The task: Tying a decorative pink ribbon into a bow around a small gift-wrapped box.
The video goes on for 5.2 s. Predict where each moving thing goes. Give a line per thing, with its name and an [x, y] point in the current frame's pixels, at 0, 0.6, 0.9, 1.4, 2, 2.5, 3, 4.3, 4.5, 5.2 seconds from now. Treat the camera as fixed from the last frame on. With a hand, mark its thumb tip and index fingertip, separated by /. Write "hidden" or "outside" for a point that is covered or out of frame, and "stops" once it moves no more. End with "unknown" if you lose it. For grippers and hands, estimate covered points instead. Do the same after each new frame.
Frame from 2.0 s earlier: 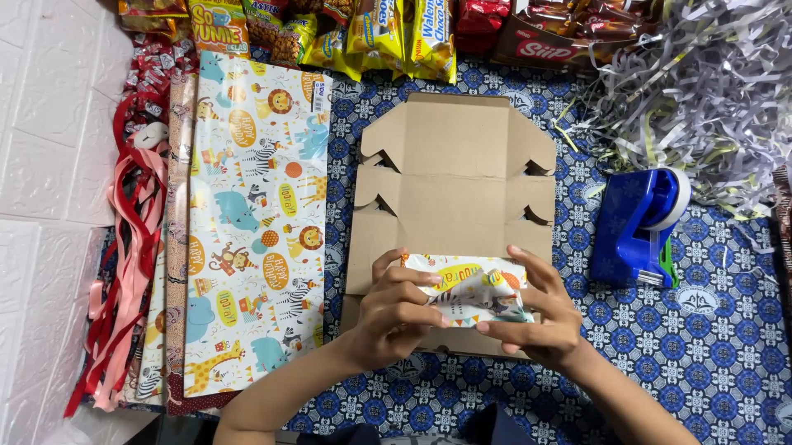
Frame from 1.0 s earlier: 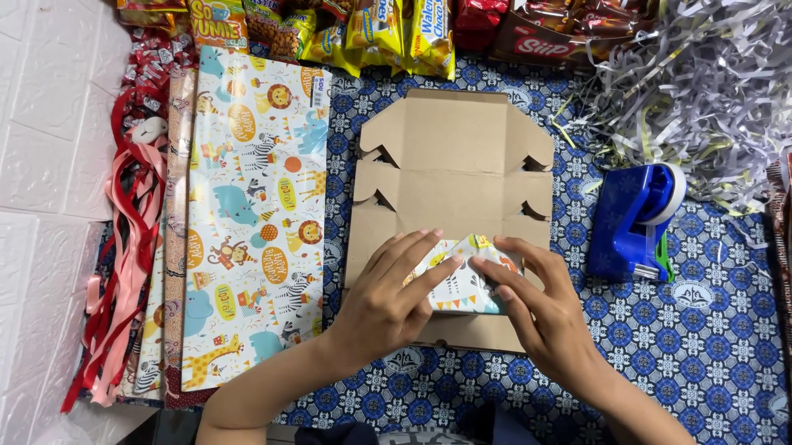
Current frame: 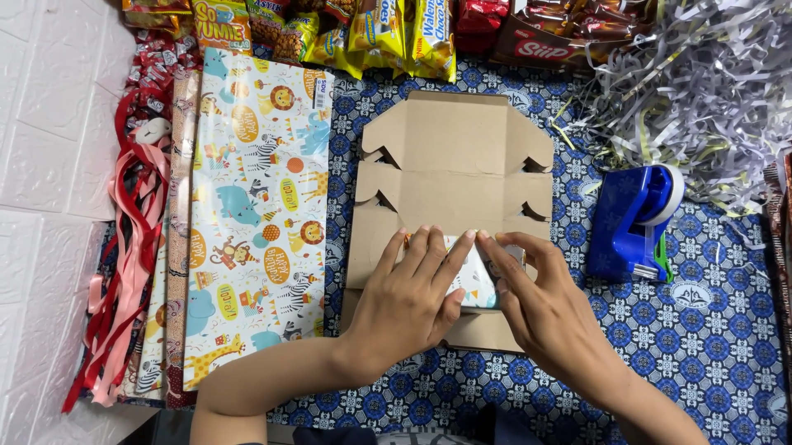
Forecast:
small box wrapped in animal-print paper: [465, 273] [466, 278] [471, 286] [467, 190] [462, 174] [463, 170] [462, 170] [463, 168] [463, 167] [475, 247]
left hand: [459, 290]/[470, 233] [466, 326]/[466, 241] [457, 326]/[464, 244] [473, 239]/[482, 201] [411, 241]/[439, 206] [413, 227]/[441, 187] [423, 216]/[456, 218] [432, 234]/[429, 224] [437, 230]/[433, 220] [446, 264]/[444, 257]
right hand: [505, 286]/[482, 236] [482, 311]/[481, 241] [469, 336]/[481, 249] [484, 257]/[502, 202] [514, 241]/[496, 209] [494, 233]/[478, 205] [486, 229]/[473, 215] [475, 255]/[480, 235] [483, 240]/[481, 229] [512, 260]/[488, 238]

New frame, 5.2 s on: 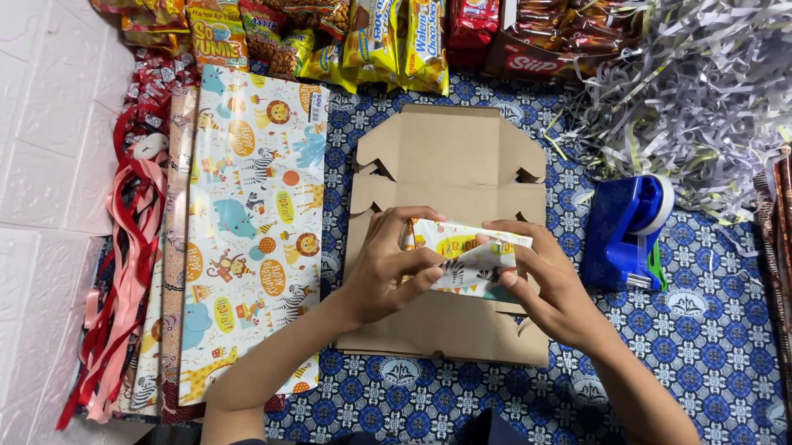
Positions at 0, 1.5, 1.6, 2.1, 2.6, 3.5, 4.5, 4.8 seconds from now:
small box wrapped in animal-print paper: [469, 260] [464, 226] [464, 225] [460, 222] [459, 220] [462, 216] [465, 221] [464, 227]
left hand: [441, 277]/[439, 270] [427, 248]/[413, 252] [424, 248]/[413, 252] [420, 242]/[430, 243] [418, 244]/[440, 234] [432, 226]/[453, 186] [448, 252]/[462, 178] [444, 262]/[461, 187]
right hand: [506, 272]/[482, 251] [492, 260]/[510, 252] [494, 259]/[504, 248] [493, 248]/[480, 250] [494, 248]/[476, 241] [509, 224]/[471, 189] [474, 251]/[475, 178] [475, 268]/[478, 193]

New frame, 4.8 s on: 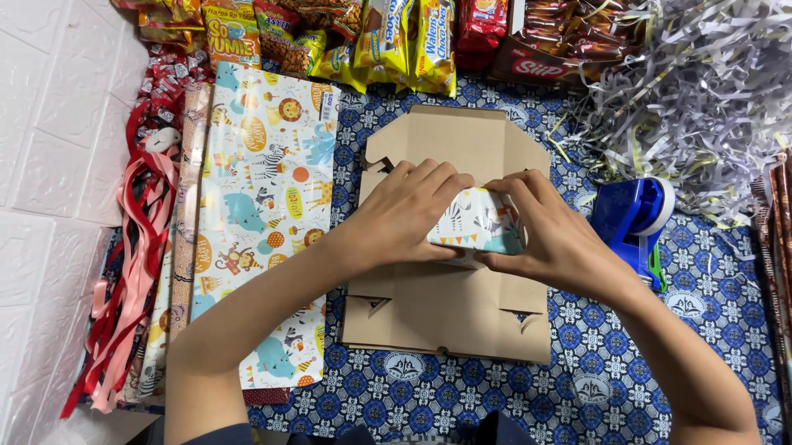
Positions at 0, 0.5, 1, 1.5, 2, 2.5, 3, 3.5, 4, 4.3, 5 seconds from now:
small box wrapped in animal-print paper: [473, 221] [471, 158] [468, 166] stops
piece of clear tape: hidden hidden hidden hidden [645, 258] [635, 291] [633, 300] [477, 221] [474, 222] [471, 218] [470, 216]
left hand: [452, 256]/[471, 183] [459, 203]/[473, 181] [449, 233]/[470, 215] [440, 232]/[465, 217] [440, 236]/[465, 218] [439, 235]/[463, 218] [440, 236]/[465, 218] [433, 226]/[469, 216] stops
right hand: [483, 261]/[487, 190] [482, 219]/[487, 181] [492, 234]/[479, 216] [618, 237]/[618, 219] [653, 255]/[642, 264] [639, 293]/[626, 301] [651, 302]/[633, 306] [484, 227]/[478, 224] [480, 226]/[478, 221] [473, 228]/[478, 212] [474, 225]/[478, 212]

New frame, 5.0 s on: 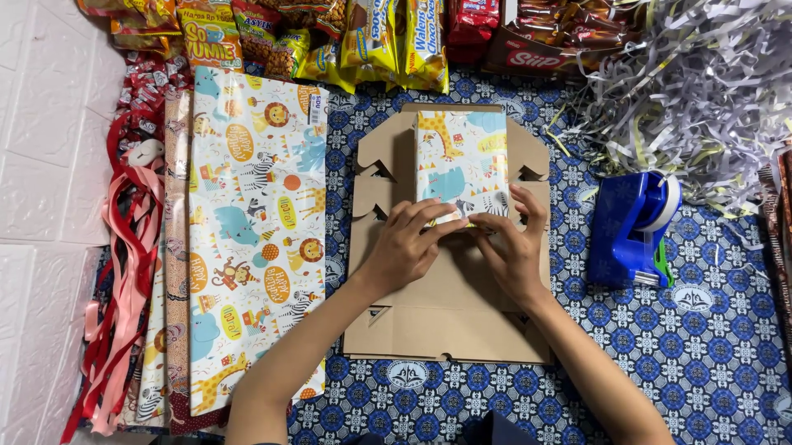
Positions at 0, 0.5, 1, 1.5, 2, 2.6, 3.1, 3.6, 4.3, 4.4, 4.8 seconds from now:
small box wrapped in animal-print paper: [462, 169] [463, 171] [473, 175] [449, 195] [463, 206] stops
pink satin ribbon: hidden hidden hidden hidden hidden [129, 215] [91, 182] outside [465, 246] [465, 230] [500, 170]
left hand: [432, 236]/[466, 222] [421, 216]/[429, 180] [422, 229]/[438, 219] [414, 204]/[402, 173] [357, 169]/[366, 147] [165, 192]/[150, 189] [69, 163]/[69, 167] outside [433, 233]/[427, 256] [423, 210]/[413, 228] [395, 174]/[420, 167]
right hand: [473, 229]/[477, 216] [525, 209]/[517, 178] [471, 257]/[504, 207] [496, 234]/[494, 200] [547, 257]/[543, 224] [535, 247]/[530, 225] [530, 240]/[524, 217] [552, 238]/[542, 218] [494, 262]/[490, 241] [508, 252]/[506, 209] [596, 172]/[586, 167]

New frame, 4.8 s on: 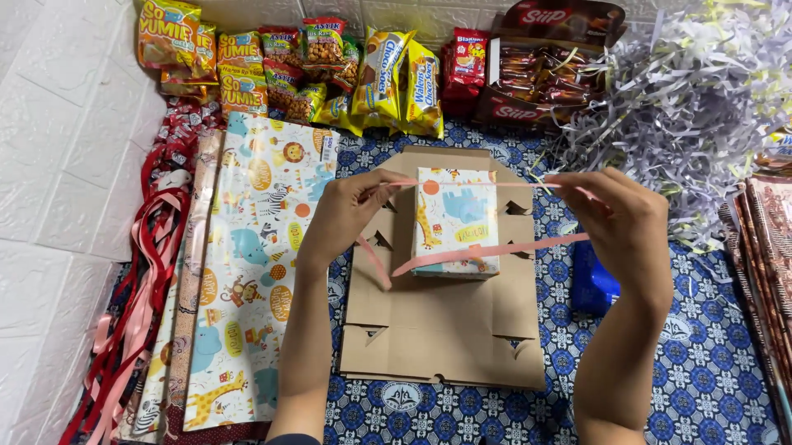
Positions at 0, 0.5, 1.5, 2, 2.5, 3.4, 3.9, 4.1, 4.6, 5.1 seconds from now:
small box wrapped in animal-print paper: [457, 221] [457, 221] [453, 205] [432, 191] [457, 228] stops
pink satin ribbon: [480, 184] [441, 164] [508, 278] [497, 205] [517, 227] [516, 234] [504, 241] [503, 245] [500, 250] [499, 231]
left hand: [394, 187]/[414, 181] [398, 178]/[407, 178] [443, 203]/[419, 208] [412, 186]/[388, 211] [404, 233]/[397, 245] [328, 207]/[328, 229] [222, 169]/[238, 196] [178, 167]/[204, 176] [125, 184]/[146, 181] [177, 169]/[189, 167]
right hand: [559, 188]/[551, 182] [499, 179]/[492, 177] [504, 178]/[492, 172] [519, 209]/[514, 222] [550, 222]/[538, 219] [680, 237]/[640, 236] [695, 263]/[681, 243] [715, 266]/[693, 252] [729, 258]/[719, 245] [724, 176]/[717, 167]

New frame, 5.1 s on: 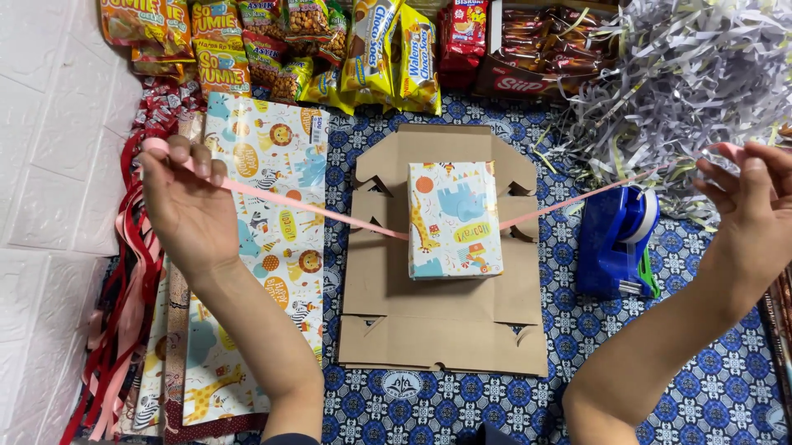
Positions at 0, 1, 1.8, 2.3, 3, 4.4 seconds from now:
pink satin ribbon: [504, 224] [513, 196] [475, 118] [459, 130] [479, 132] [462, 205]
left hand: [147, 160]/[163, 156] [307, 85]/[273, 25] [478, 134]/[476, 128] [452, 106]/[464, 112] [478, 131]/[478, 141] [310, 184]/[310, 192]
right hand: [753, 159]/[746, 149] [645, 128]/[651, 95] [486, 131]/[485, 109] [477, 156]/[462, 146] [496, 145]/[487, 138] [632, 202]/[621, 211]

